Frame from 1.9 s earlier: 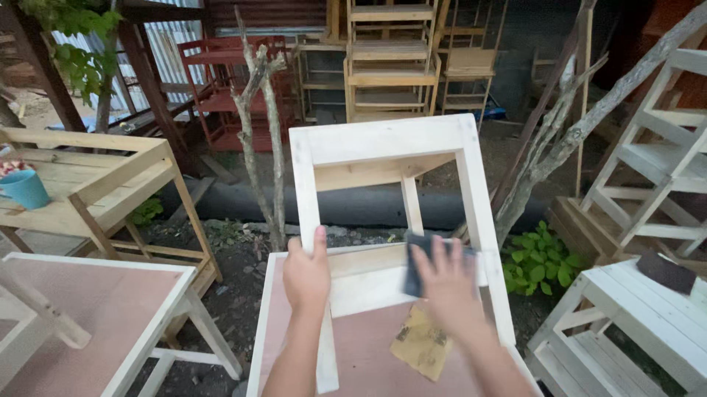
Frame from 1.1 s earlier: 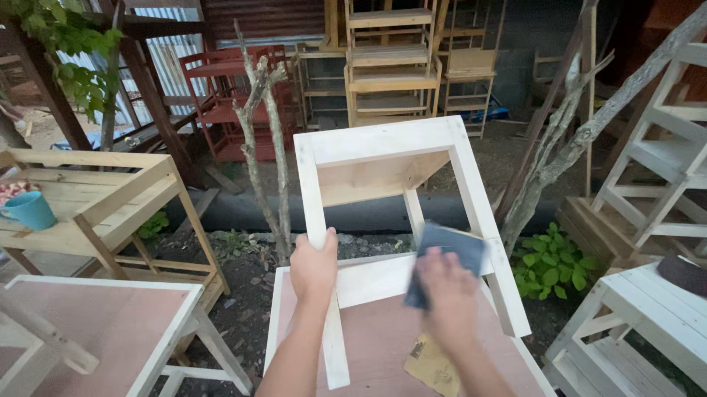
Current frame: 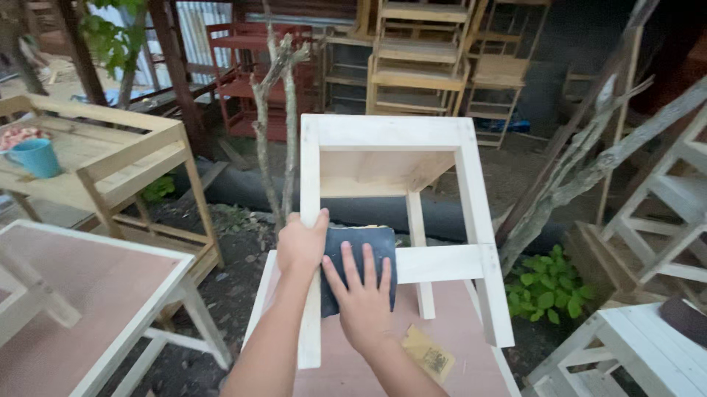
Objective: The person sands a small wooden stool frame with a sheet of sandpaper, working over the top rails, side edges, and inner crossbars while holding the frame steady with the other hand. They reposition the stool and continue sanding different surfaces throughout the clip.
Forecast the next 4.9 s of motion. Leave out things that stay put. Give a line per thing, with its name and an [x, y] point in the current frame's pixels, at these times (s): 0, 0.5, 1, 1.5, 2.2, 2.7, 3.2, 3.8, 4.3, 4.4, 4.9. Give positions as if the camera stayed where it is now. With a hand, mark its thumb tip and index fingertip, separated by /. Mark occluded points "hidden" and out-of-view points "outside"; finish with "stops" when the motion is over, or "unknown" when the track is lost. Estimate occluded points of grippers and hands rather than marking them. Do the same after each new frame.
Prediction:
dark blue-grey sandpaper sheet: [359, 269] [364, 269] [364, 269] [451, 271] [444, 275] [409, 268] [359, 269] [361, 269] [365, 271] [371, 275] [429, 258]
left hand: [323, 211]/[303, 221] [322, 205]/[309, 222] [315, 204]/[310, 222] [316, 207]/[307, 224] [310, 206]/[298, 223] [309, 207]/[298, 225] [314, 206]/[301, 222] [308, 201]/[306, 219] stops
right hand: [353, 294]/[335, 261] [371, 295]/[352, 262] [360, 292]/[347, 262] [434, 282]/[426, 253] [432, 290]/[421, 259] [403, 295]/[378, 260] [346, 303]/[331, 268] [348, 300]/[325, 271] [352, 293]/[337, 261] [351, 294]/[332, 264] [402, 282]/[394, 248]

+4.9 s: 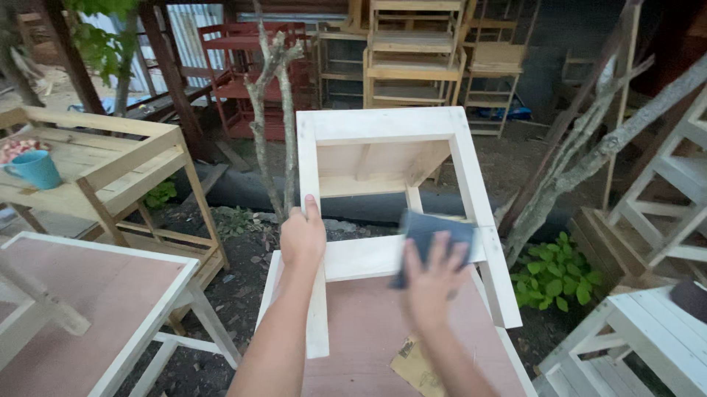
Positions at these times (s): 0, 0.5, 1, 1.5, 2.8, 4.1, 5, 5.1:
small white wooden stool: [395, 207] [395, 209] [400, 208] [402, 207] [395, 211] [396, 215] [398, 221] [401, 223]
dark blue-grey sandpaper sheet: [434, 251] [442, 248] [451, 250] [432, 249] [363, 264] [445, 259] [403, 281] [425, 286]
left hand: [308, 197]/[305, 215] [310, 201]/[307, 220] [315, 201]/[309, 219] [319, 202]/[311, 219] [304, 200]/[308, 219] [315, 204]/[306, 225] [373, 277]/[359, 275] [368, 277]/[355, 265]
right hand: [408, 277]/[398, 242] [433, 269]/[425, 239] [437, 274]/[432, 240] [439, 285]/[419, 243] [360, 283]/[343, 256] [433, 283]/[423, 239] [407, 284]/[408, 267] [404, 282]/[404, 273]

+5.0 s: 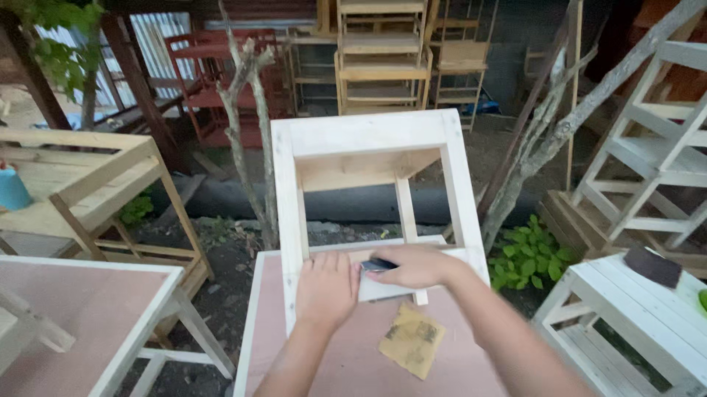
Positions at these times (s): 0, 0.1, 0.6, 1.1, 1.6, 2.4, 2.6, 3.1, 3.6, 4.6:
small white wooden stool: [378, 214] [381, 215] [388, 219] [393, 220] [393, 222] [383, 217] stops
dark blue-grey sandpaper sheet: [387, 270] [407, 273] [350, 303] [354, 273] [351, 275] [404, 259] [419, 261] [425, 278] [416, 277] [395, 274]
left hand: [358, 269]/[344, 269] [353, 268]/[339, 259] [295, 244]/[292, 242] [298, 247]/[295, 246] [298, 248]/[296, 248] [355, 273]/[341, 283] [352, 268]/[339, 278] [346, 269]/[336, 274] [347, 272]/[337, 278] [298, 247]/[287, 237]
right hand: [390, 272]/[391, 257] [388, 271]/[388, 263] [326, 282]/[332, 270] [343, 290]/[348, 288] [340, 285]/[362, 288] [394, 269]/[404, 280] [413, 266]/[426, 249] [414, 268]/[427, 258] [406, 267]/[416, 253] [383, 280]/[368, 266]

